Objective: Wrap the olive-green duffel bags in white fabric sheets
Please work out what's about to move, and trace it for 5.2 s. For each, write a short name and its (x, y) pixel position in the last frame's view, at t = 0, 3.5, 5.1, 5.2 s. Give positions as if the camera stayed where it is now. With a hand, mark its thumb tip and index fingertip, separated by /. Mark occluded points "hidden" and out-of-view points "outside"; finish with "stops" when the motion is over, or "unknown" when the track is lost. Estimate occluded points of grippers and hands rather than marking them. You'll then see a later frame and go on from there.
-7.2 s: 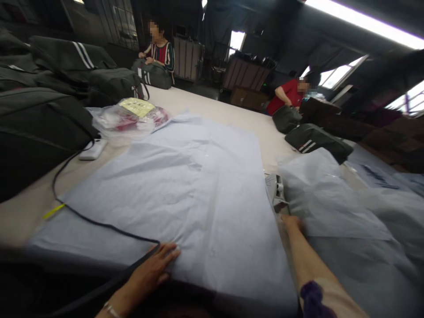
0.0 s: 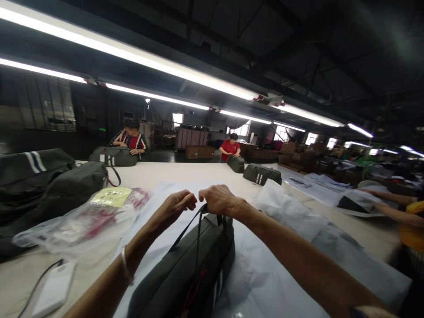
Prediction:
olive-green duffel bag: (192, 265) (203, 231) (197, 229) (198, 229)
left hand: (195, 197)/(196, 205) (153, 259)/(150, 255) (165, 242)/(162, 243) (165, 242)/(162, 243)
right hand: (206, 204)/(200, 200) (243, 230)/(245, 228) (241, 229)/(241, 225) (241, 229)/(241, 226)

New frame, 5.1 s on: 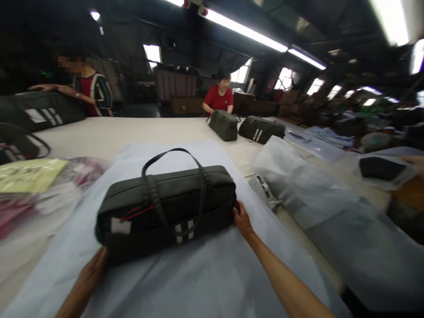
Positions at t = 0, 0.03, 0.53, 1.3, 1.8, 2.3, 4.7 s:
olive-green duffel bag: (169, 213) (171, 212) (177, 206) (175, 206) (175, 206) (170, 216) (193, 195)
white fabric sheet: (182, 265) (182, 265) (182, 265) (182, 265) (182, 265) (182, 265) (161, 184)
left hand: (108, 249)/(114, 239) (108, 249)/(114, 239) (109, 254)/(115, 244) outside unknown
right hand: (231, 208)/(231, 201) (232, 207)/(232, 201) (235, 203)/(235, 202) outside unknown

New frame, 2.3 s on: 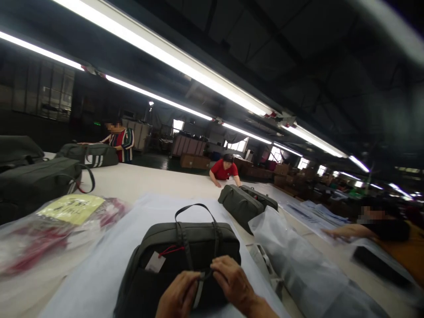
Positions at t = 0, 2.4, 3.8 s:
olive-green duffel bag: (182, 269) (199, 248) (184, 263)
white fabric sheet: (142, 234) (177, 220) (192, 218)
left hand: (197, 268)/(202, 260) (197, 233)/(193, 241) (201, 233)/(204, 230)
right hand: (216, 272)/(211, 267) (195, 201)/(196, 199) (222, 231)/(220, 234)

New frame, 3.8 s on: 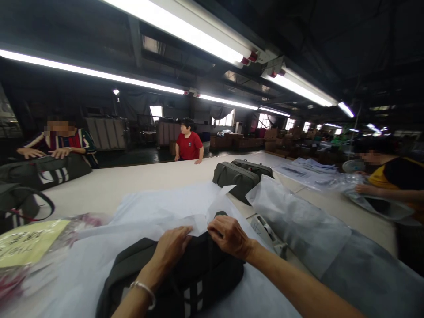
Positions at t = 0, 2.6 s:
olive-green duffel bag: (174, 276) (193, 275)
white fabric sheet: (169, 225) (163, 218)
left hand: (188, 236)/(192, 230) (127, 231)/(123, 213)
right hand: (211, 230)/(210, 233) (200, 208)/(193, 209)

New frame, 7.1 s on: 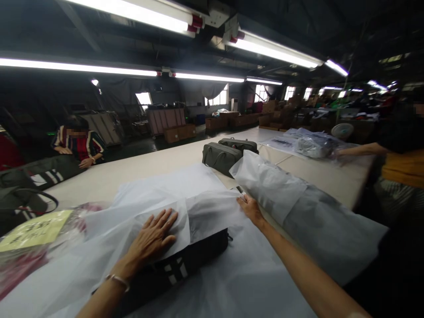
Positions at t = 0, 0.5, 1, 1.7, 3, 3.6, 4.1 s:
white fabric sheet: (172, 230) (165, 239) (166, 254) (167, 315) outside outside outside
left hand: (174, 237)/(176, 215) (176, 239)/(178, 215) (178, 243)/(184, 221) stops
right hand: (237, 199)/(241, 204) (186, 247)/(179, 226) (233, 287)/(235, 295) outside outside outside outside

